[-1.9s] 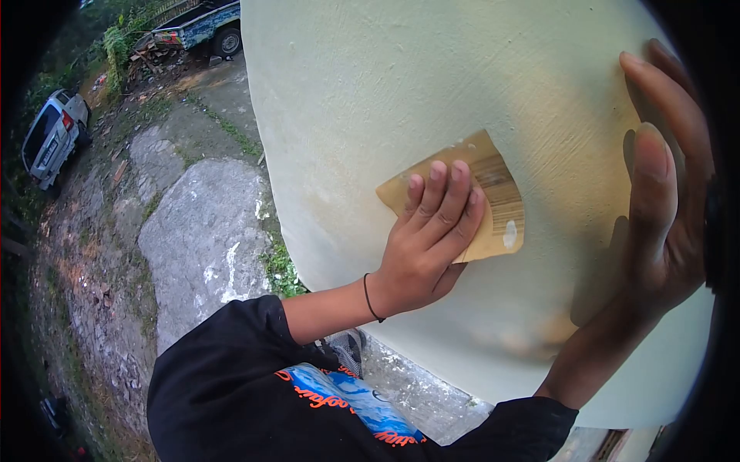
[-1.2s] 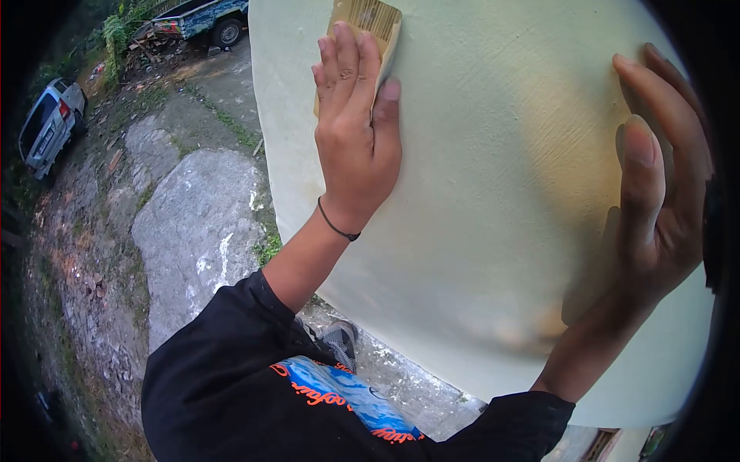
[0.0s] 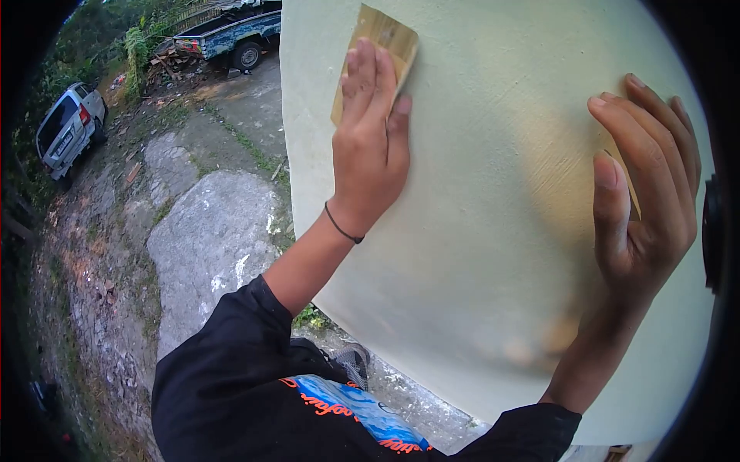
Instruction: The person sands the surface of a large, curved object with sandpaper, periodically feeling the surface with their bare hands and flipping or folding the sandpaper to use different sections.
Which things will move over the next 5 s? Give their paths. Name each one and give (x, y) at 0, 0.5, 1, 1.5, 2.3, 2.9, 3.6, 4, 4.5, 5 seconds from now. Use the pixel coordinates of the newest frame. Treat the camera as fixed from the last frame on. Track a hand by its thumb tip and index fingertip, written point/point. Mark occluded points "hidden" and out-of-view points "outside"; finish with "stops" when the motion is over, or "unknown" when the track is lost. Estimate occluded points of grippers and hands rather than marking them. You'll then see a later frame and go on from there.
folded tan sandpaper: (377, 62) (381, 31) (365, 18) (345, 54) (371, 182) (380, 118) (418, 152) (418, 155) (418, 156) (377, 41)
left hand: (414, 106)/(399, 56) (407, 75)/(390, 35) (397, 71)/(376, 37) (382, 101)/(361, 55) (386, 206)/(378, 167) (407, 170)/(396, 123) (424, 195)/(428, 142) (421, 196)/(433, 145) (420, 196)/(430, 146) (403, 91)/(388, 37)
right hand: (612, 149)/(598, 112) (605, 144)/(597, 111) (597, 146)/(593, 115) (611, 159)/(595, 119) (605, 162)/(590, 122) (609, 161)/(596, 120) (604, 282)/(680, 119) (617, 316)/(693, 144) (597, 324)/(663, 135) (487, 202)/(492, 184)

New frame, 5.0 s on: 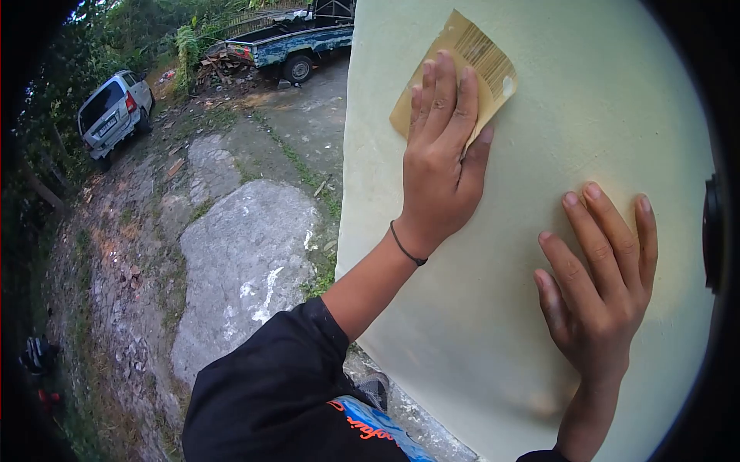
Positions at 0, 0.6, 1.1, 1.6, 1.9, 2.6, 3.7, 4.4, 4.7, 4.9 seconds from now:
folded tan sandpaper: (460, 81) (461, 167) (472, 184) (468, 196) (457, 139) (451, 162) (443, 222) (450, 77) (441, 200) (456, 103)
left hand: (481, 139)/(472, 79) (476, 215)/(474, 165) (480, 230)/(484, 184) (475, 242)/(480, 196) (471, 204)/(473, 153) (459, 215)/(457, 169) (450, 243)/(454, 206) (467, 148)/(465, 100) (444, 231)/(448, 193) (473, 170)/(470, 119)
right hand: (551, 266)/(558, 248) (529, 273)/(534, 254) (525, 276)/(533, 255) (524, 276)/(533, 258) (525, 275)/(533, 258) (527, 277)/(532, 257) (532, 268)/(537, 247) stops

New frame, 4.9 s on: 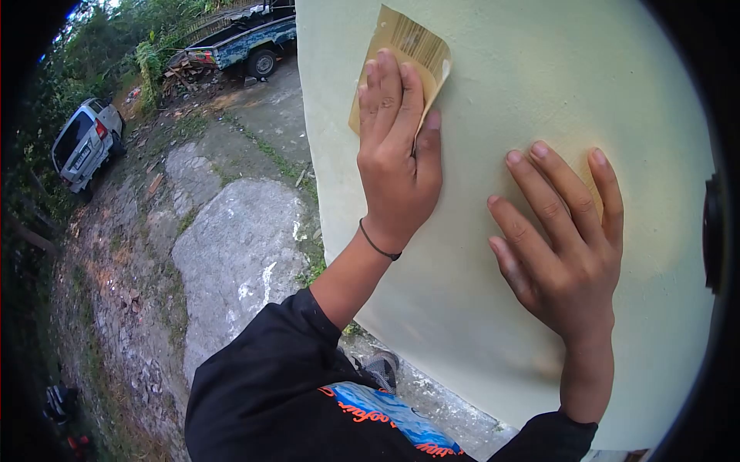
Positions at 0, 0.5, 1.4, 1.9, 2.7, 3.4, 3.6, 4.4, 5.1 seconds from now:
folded tan sandpaper: (405, 72) (407, 78) (392, 88) (404, 124) (408, 234) (411, 142) (414, 156) (392, 114) (437, 203)
left hand: (434, 138)/(422, 86) (436, 145)/(425, 92) (415, 150)/(405, 99) (417, 170)/(412, 120) (420, 254)/(425, 221) (428, 191)/(423, 153) (429, 198)/(425, 159) (415, 163)/(407, 125) (437, 222)/(445, 184)
right hand: (508, 233)/(510, 213) (505, 239)/(507, 216) (504, 241)/(507, 222) (502, 242)/(503, 221) stops

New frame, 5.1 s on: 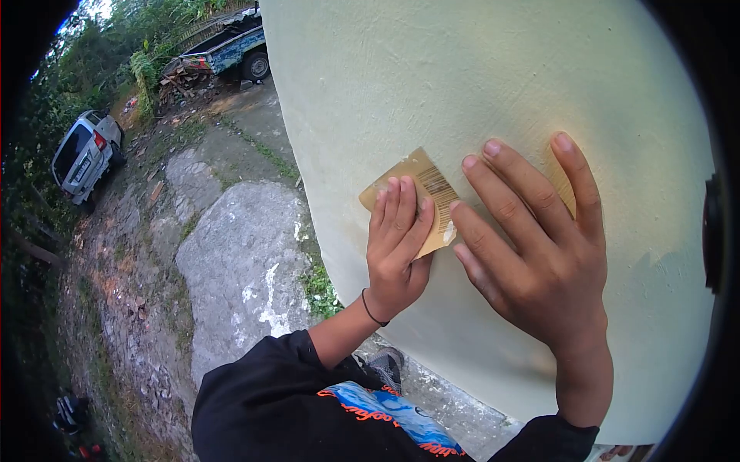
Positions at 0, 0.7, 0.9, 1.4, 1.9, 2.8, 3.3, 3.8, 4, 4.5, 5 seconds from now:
folded tan sandpaper: (414, 200) (349, 87) (411, 188) (405, 163) (347, 110) (403, 153) (391, 162) (390, 171) (352, 84) (352, 86) (341, 97)
left hand: (416, 219)/(421, 180) (377, 132)/(358, 89) (414, 206)/(417, 166) (408, 203)/(403, 163) (390, 165)/(373, 122) (414, 182)/(405, 139) (403, 191)/(397, 152) (398, 194)/(396, 156) (376, 133)/(362, 94) (371, 135)/(361, 97) (362, 144)/(348, 112)
right hand: (476, 240)/(474, 220) (473, 244)/(471, 224) (469, 241)/(450, 202) (469, 241)/(444, 184) (471, 242)/(444, 182) (466, 240)/(455, 216) stops

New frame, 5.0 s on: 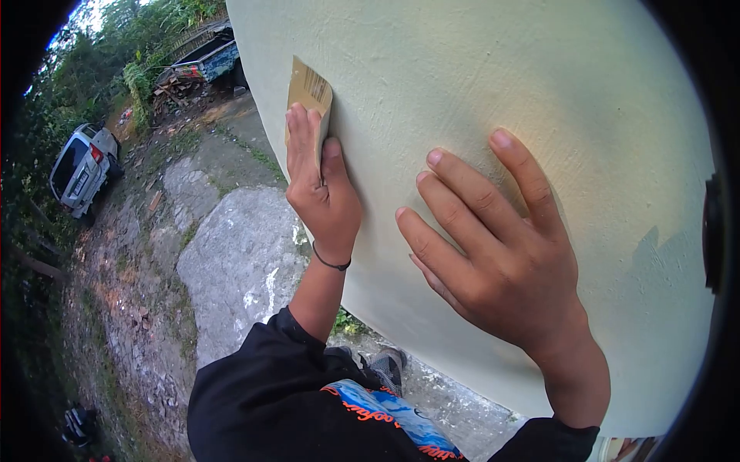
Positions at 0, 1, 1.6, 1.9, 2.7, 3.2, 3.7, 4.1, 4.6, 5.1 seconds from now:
folded tan sandpaper: (310, 106) (338, 149) (370, 201) (358, 164) (322, 131) (328, 131) (346, 153) (330, 140) (349, 162) (365, 155)
left hand: (333, 151)/(317, 121) (356, 186)/(342, 152) (379, 221)/(372, 187) (375, 206)/(363, 166) (351, 174)/(334, 140) (355, 180)/(340, 141) (369, 194)/(354, 155) (361, 186)/(343, 149) (372, 199)/(355, 160) (375, 186)/(363, 143)

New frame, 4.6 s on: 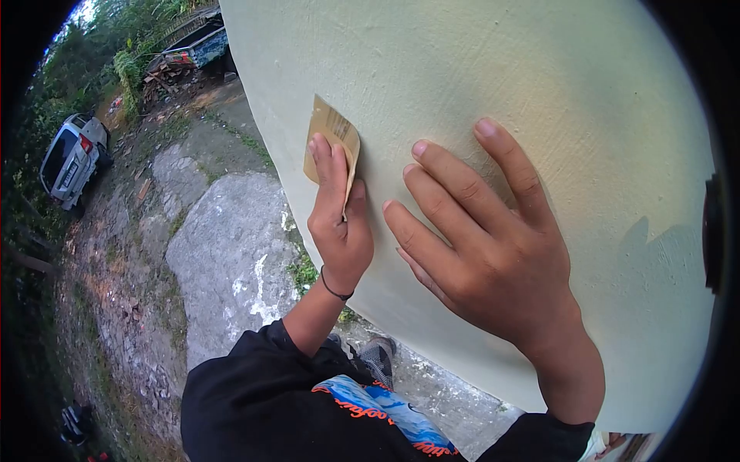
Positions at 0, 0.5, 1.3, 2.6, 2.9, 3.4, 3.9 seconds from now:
folded tan sandpaper: (334, 146) (351, 138) (347, 97) (307, 143) (283, 141) (268, 131) (265, 141)
left hand: (357, 184)/(341, 143) (361, 170)/(348, 124) (356, 130)/(339, 83) (332, 177)/(313, 146) (310, 170)/(301, 152) (300, 155)/(297, 143) (296, 161)/(293, 148)
right hand: (426, 229)/(416, 213) (426, 228)/(418, 215) (424, 226)/(418, 214) (420, 229)/(417, 214) (419, 231)/(413, 217) (418, 230)/(417, 219) (424, 232)/(427, 228)

